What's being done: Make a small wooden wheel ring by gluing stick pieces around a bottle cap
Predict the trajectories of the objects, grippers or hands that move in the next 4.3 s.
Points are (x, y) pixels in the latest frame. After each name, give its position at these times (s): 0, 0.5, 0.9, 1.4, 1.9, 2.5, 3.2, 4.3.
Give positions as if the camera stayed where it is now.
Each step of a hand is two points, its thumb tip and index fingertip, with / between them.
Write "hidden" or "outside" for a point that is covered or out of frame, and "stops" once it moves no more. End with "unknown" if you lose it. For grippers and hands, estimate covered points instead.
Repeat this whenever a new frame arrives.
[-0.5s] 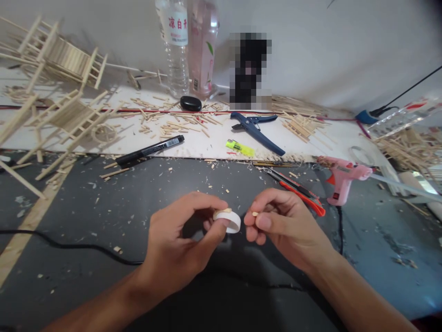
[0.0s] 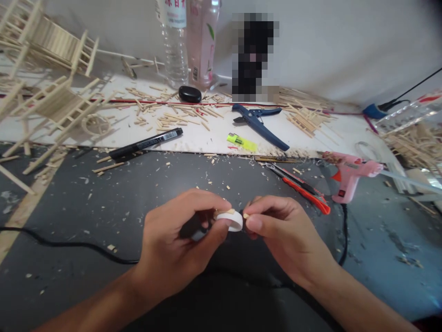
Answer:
small wooden stick piece: (246, 216) (243, 215) (241, 216) (241, 218) (240, 211) (240, 212) (237, 208) hidden
left hand: (227, 216)/(231, 212) (230, 218)/(236, 216) (230, 218)/(237, 215) (225, 218)/(238, 218) (226, 210)/(230, 205) (229, 214)/(236, 209) (224, 209)/(229, 201) (226, 211)/(233, 204)
right hand: (242, 222)/(248, 214) (238, 230)/(246, 214) (236, 230)/(243, 217) (235, 230)/(244, 220) (239, 223)/(248, 213) (234, 221)/(242, 215) (232, 238)/(241, 206) (237, 223)/(241, 217)

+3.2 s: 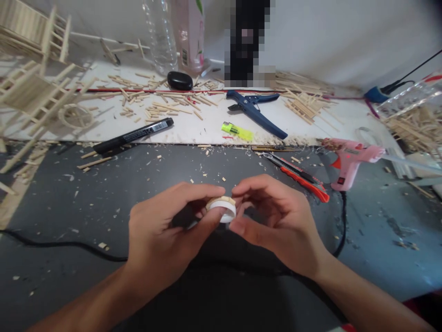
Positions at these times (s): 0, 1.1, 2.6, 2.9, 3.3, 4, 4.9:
pink hot glue gun: (354, 155) (354, 155) (354, 155) (349, 153) (352, 157) (358, 157) (349, 195)
left hand: (217, 202)/(222, 193) (220, 204)/(226, 197) (225, 207)/(233, 204) (224, 206)/(231, 204) (223, 203)/(226, 201) (224, 202)/(227, 200) (224, 198)/(222, 190)
right hand: (224, 232)/(234, 198) (231, 216)/(235, 210) (332, 191)/(351, 210) (325, 161)/(327, 167) (324, 163)/(327, 163) (332, 162)/(335, 164) (314, 206)/(293, 202)

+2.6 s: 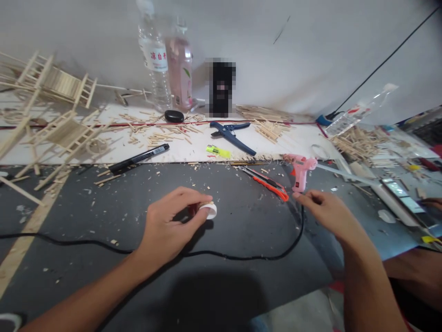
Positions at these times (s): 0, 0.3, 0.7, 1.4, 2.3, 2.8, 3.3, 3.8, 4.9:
white bottle cap with wooden rim pieces: (208, 210) (208, 210) (206, 208) (206, 207) (203, 204) (206, 208) (207, 208) (207, 208) (191, 190)
pink hot glue gun: (302, 166) (301, 165) (305, 167) (310, 167) (278, 190) (251, 204) (254, 206) (255, 207) (301, 165)
left hand: (207, 205)/(211, 202) (206, 204)/(210, 202) (205, 202)/(207, 201) (206, 202)/(208, 201) (206, 200)/(205, 194) (207, 202)/(207, 198) (209, 201)/(208, 199) (209, 201)/(208, 198) (195, 185)/(189, 181)
right hand: (290, 194)/(306, 207) (288, 171)/(292, 176) (289, 174)/(292, 173) (294, 173)/(298, 174) (264, 200)/(257, 201) (240, 225)/(246, 229) (243, 227)/(239, 232) (241, 228)/(236, 231) (288, 168)/(288, 165)

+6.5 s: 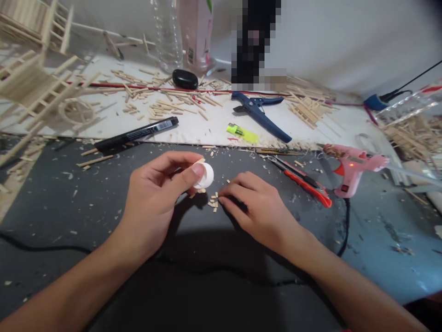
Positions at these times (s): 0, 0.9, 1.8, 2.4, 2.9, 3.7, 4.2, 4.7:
white bottle cap with wooden rim pieces: (203, 175) (225, 206) (232, 213) (235, 215) (230, 211) (232, 213) (230, 212) (227, 207)
small wooden stick piece: (217, 195) (251, 194) (240, 206) (242, 207) (238, 201) (237, 205) (239, 203) (235, 198)
left hand: (207, 165)/(201, 162) (217, 201)/(225, 194) (230, 207)/(240, 206) (227, 210)/(247, 211) (227, 206)/(236, 203) (229, 208)/(240, 205) (228, 204)/(233, 201) (223, 199)/(229, 191)
right hand: (221, 197)/(219, 200) (247, 206)/(266, 192) (237, 223)/(253, 208) (237, 224)/(251, 208) (237, 217)/(239, 201) (232, 216)/(240, 209) (237, 217)/(243, 204) (225, 238)/(231, 211)

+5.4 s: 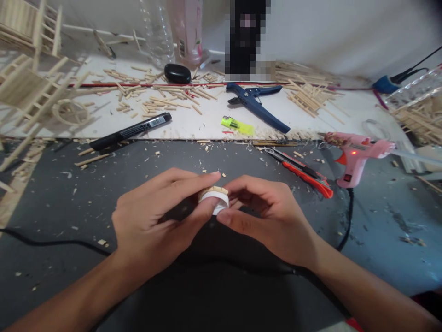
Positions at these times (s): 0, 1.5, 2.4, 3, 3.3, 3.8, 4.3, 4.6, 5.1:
white bottle cap with wooden rim pieces: (216, 200) (208, 190) (204, 184) (205, 183) (207, 185) stops
pink hot glue gun: (361, 149) (379, 149) (300, 169) (279, 190) (282, 196) (287, 203) (286, 202) (284, 202) (280, 192)
left hand: (210, 191)/(223, 177) (213, 184)/(209, 172) (210, 179)/(206, 172) (206, 176)/(203, 167) (208, 179)/(207, 168) (209, 181)/(209, 169) stops
right hand: (211, 225)/(217, 204) (349, 153)/(343, 165) (276, 183)/(273, 195) (250, 208)/(266, 226) unknown

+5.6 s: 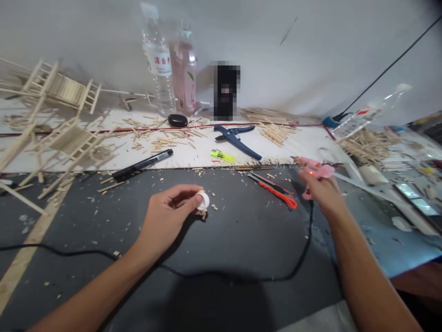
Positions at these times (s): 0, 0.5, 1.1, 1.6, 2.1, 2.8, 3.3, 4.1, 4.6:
white bottle cap with wooden rim pieces: (202, 200) (196, 196) (195, 195) (200, 198) (208, 209) (213, 215) stops
pink hot glue gun: (286, 187) (311, 173) stops
small wooden stick piece: (214, 207) (214, 207) (214, 207) (214, 210) (224, 206) (218, 210) (216, 209) (213, 205) (213, 206)
left hand: (207, 195)/(203, 192) (200, 190)/(196, 186) (201, 191)/(196, 187) (204, 192)/(200, 188) (206, 205)/(208, 199) (211, 210)/(219, 211) (211, 211)/(220, 212) (209, 209)/(218, 205) (211, 208)/(216, 207)

